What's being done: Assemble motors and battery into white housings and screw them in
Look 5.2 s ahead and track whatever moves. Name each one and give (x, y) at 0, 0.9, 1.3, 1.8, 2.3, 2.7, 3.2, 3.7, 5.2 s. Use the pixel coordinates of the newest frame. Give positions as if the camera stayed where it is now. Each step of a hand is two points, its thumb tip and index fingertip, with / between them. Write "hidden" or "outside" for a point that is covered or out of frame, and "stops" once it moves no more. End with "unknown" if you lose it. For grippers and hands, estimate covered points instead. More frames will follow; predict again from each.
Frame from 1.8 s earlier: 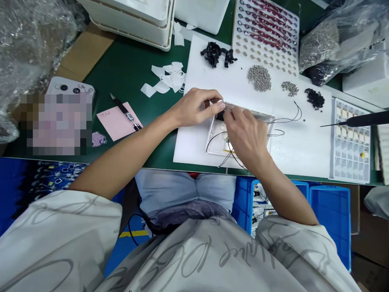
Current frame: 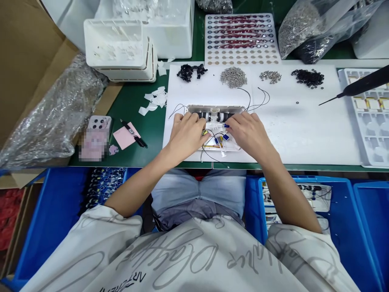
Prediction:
left hand: (208, 132)/(203, 131) (205, 132)/(201, 131) (211, 133)/(201, 139) (202, 127)/(199, 128) (204, 127)/(200, 126) (204, 125)/(203, 126) (193, 130)/(204, 122) (197, 130)/(200, 128) (198, 134)/(201, 133)
right hand: (230, 126)/(229, 127) (230, 127)/(228, 126) (229, 127)/(227, 127) (231, 126)/(230, 128) (227, 129)/(226, 127) (227, 135)/(229, 134) (227, 135)/(225, 133) (228, 134)/(226, 132) (231, 140)/(224, 130)

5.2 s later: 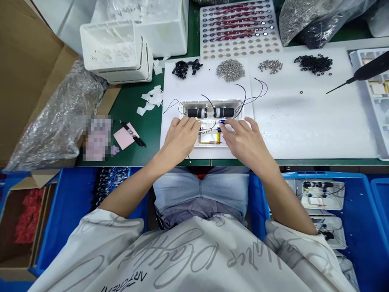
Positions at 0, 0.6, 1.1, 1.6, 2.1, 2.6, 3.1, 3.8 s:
left hand: (194, 131)/(198, 130) (193, 128)/(197, 132) (199, 145)/(199, 126) (183, 132)/(177, 142) (181, 134)/(180, 133) (178, 133)/(178, 127) (174, 132)/(177, 129) (176, 72)/(177, 73)
right hand: (228, 135)/(221, 126) (227, 135)/(221, 127) (231, 137)/(228, 122) (238, 127)/(236, 126) (293, 77)/(290, 72) (239, 83)/(235, 80) (228, 79)/(226, 81) (228, 81)/(227, 81)

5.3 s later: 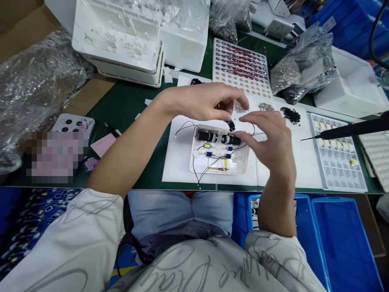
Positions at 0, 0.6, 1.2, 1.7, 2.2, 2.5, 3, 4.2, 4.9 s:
small black plastic clip: (231, 125) (210, 139) (209, 137) (208, 135) (208, 135) hidden hidden hidden hidden
left hand: (235, 119)/(246, 112) (219, 128)/(224, 121) (209, 138)/(211, 130) (220, 132)/(208, 127) unknown
right hand: (236, 131)/(238, 121) (211, 142)/(211, 146) (206, 138)/(212, 147) (207, 152)/(199, 148) (211, 143)/(209, 143) (209, 148)/(200, 142) (219, 144)/(218, 146) (284, 136)/(281, 135) (294, 121)/(289, 124)

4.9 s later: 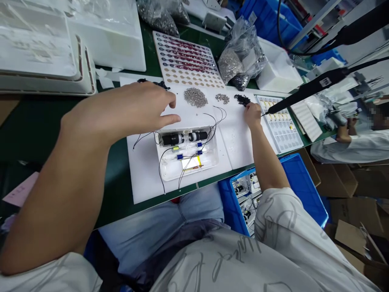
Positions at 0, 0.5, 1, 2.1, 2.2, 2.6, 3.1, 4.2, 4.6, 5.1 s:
small black rubber ring: hidden (246, 106) (233, 140) (212, 151) stops
left hand: (179, 117)/(168, 108) (194, 129)/(190, 121) (212, 150)/(206, 149) (214, 150)/(209, 152) (214, 149)/(209, 152) (216, 149)/(208, 154) (215, 149)/(208, 153) (214, 149)/(209, 152) (216, 151)/(209, 154) (213, 151)/(206, 154)
right hand: (247, 104)/(245, 107) (248, 105)/(248, 107) (234, 141)/(232, 141) (211, 152)/(213, 149) (211, 152)/(212, 149) (213, 152)/(213, 152) (211, 151)/(213, 152) (212, 153)/(214, 154) stops

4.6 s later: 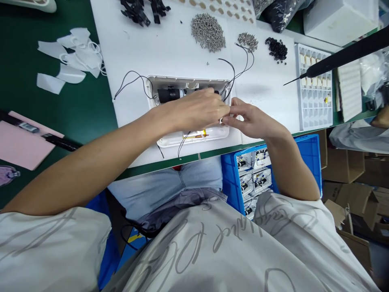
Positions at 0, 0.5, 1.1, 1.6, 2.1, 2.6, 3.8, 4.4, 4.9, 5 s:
left hand: (227, 120)/(217, 123) (223, 119)/(214, 123) (225, 118)/(216, 121) (226, 116)/(216, 120) (224, 118)/(210, 123) (220, 113)/(217, 105) (170, 123)/(174, 114) (168, 124)/(180, 103) (173, 122)/(173, 125) (173, 122)/(173, 125)
right hand: (221, 121)/(220, 125) (218, 120)/(220, 125) (222, 121)/(220, 123) (216, 119)/(223, 121) (217, 118)/(225, 119) (237, 109)/(235, 114) (167, 122)/(171, 121) (167, 124)/(174, 120) (170, 124)/(177, 121) (170, 124)/(180, 123)

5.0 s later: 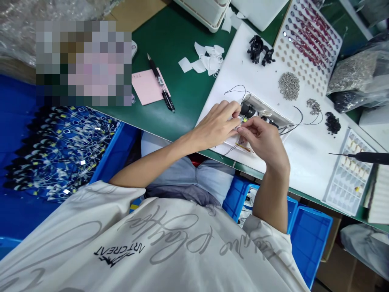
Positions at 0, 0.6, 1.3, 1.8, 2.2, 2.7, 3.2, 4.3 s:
white housing with motors and battery: (261, 127) (261, 127) (261, 127) (260, 125) (260, 128) (262, 128) (252, 132) (249, 132)
black electric screwdriver: (373, 158) (373, 158) (373, 158) (373, 158) (373, 158) (373, 158) hidden outside
left hand: (241, 129)/(235, 131) (239, 128)/(234, 131) (240, 128)/(235, 127) (231, 128)/(236, 113) (232, 126)/(226, 128) (227, 124)/(223, 127) (228, 123)/(226, 116) (283, 92)/(281, 97)
right hand: (237, 129)/(241, 132) (238, 129)/(242, 137) (237, 127)/(243, 136) (239, 128)/(236, 131) (235, 125)/(231, 124) (234, 127)/(233, 126) (256, 149)/(253, 143) outside

